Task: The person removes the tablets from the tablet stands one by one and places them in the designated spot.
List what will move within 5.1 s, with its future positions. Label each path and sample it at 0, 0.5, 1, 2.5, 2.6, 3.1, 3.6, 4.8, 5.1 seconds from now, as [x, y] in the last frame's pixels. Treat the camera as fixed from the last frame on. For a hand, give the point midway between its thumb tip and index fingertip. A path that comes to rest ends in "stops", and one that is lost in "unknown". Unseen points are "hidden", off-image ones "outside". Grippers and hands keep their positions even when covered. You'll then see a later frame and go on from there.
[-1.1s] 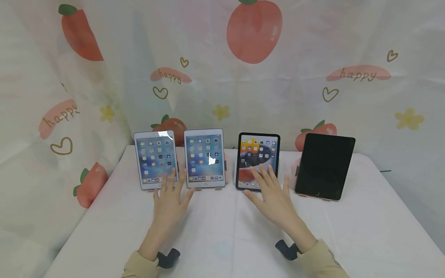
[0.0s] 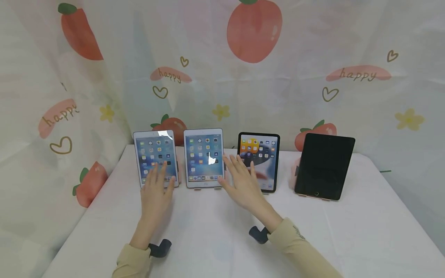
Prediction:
left hand: [178, 170] [169, 164] [161, 159] [144, 144] [143, 144] [141, 139] [143, 138] [139, 140] [139, 140]
right hand: [228, 167] [215, 162] [205, 159] [185, 142] [185, 140] [183, 138] stops

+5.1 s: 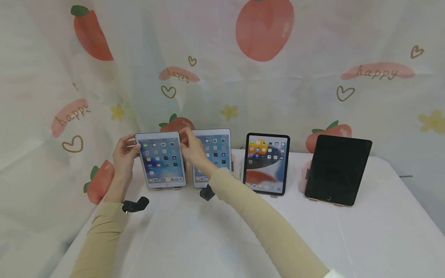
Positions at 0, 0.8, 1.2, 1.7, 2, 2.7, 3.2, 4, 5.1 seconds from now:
white tablet with blue screen: [161, 160] [162, 171] [162, 180] [160, 190] [159, 195] [157, 205] [157, 212] [156, 220] [154, 224]
left hand: [147, 139] [146, 148] [147, 155] [146, 162] [146, 165] [149, 173] [153, 180] [153, 189] [152, 195]
right hand: [188, 139] [189, 149] [191, 156] [190, 165] [189, 170] [191, 180] [191, 186] [189, 194] [190, 197]

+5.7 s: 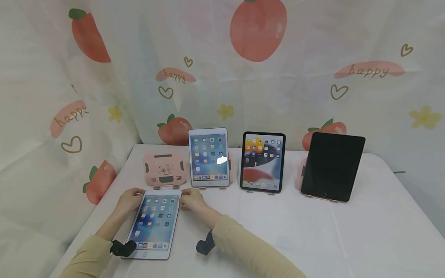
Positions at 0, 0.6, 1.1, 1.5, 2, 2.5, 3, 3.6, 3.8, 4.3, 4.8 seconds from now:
left hand: [150, 194] [152, 192] [164, 186] [174, 181] [185, 173] [188, 164] [191, 157] [194, 147] [194, 144] [195, 139] [196, 137]
right hand: [189, 196] [191, 195] [200, 190] [208, 184] [218, 176] [226, 166] [233, 155] [237, 140] [237, 138] [235, 136] [235, 134]

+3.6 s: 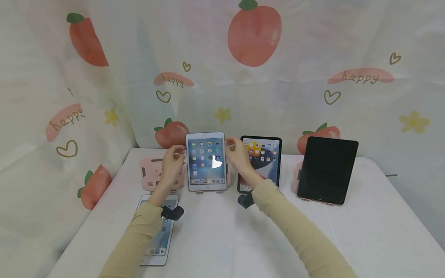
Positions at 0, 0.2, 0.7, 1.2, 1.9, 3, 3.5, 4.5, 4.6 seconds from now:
white tablet with blue screen: [207, 161] [207, 161] [207, 162] [207, 161] [207, 162] [206, 162] [207, 162] [206, 179] [206, 182]
left hand: [192, 151] [192, 148] [192, 143] [194, 141] [195, 140] [194, 141] [193, 142] [192, 154] [192, 157]
right hand: [234, 144] [234, 141] [233, 139] [232, 138] [232, 138] [233, 139] [234, 140] [235, 153] [235, 156]

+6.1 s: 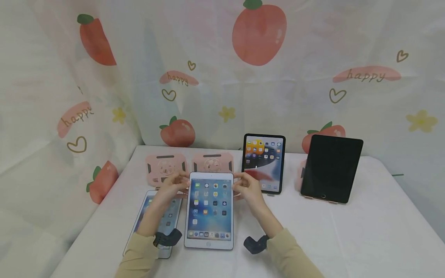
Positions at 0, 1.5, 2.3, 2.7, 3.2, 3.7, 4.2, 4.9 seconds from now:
white tablet with blue screen: [210, 210] [208, 223] [206, 225] stops
left hand: [198, 179] [200, 192] [198, 194] [197, 193] [198, 193] [201, 191] [212, 192] [229, 193]
right hand: [241, 180] [239, 194] [237, 196] [237, 195] [237, 195] [239, 194] [249, 188] [270, 178]

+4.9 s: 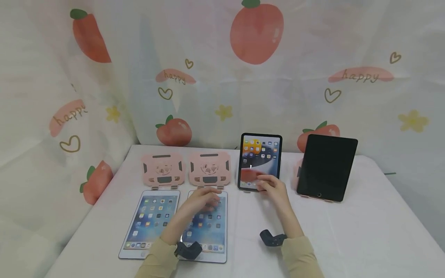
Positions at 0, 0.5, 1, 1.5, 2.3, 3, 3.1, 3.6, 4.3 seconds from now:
left hand: [227, 193] [236, 180] [240, 168] [244, 158] [246, 141] [249, 139] stops
right hand: [267, 178] [277, 172] [282, 165] [285, 156] [291, 142] stops

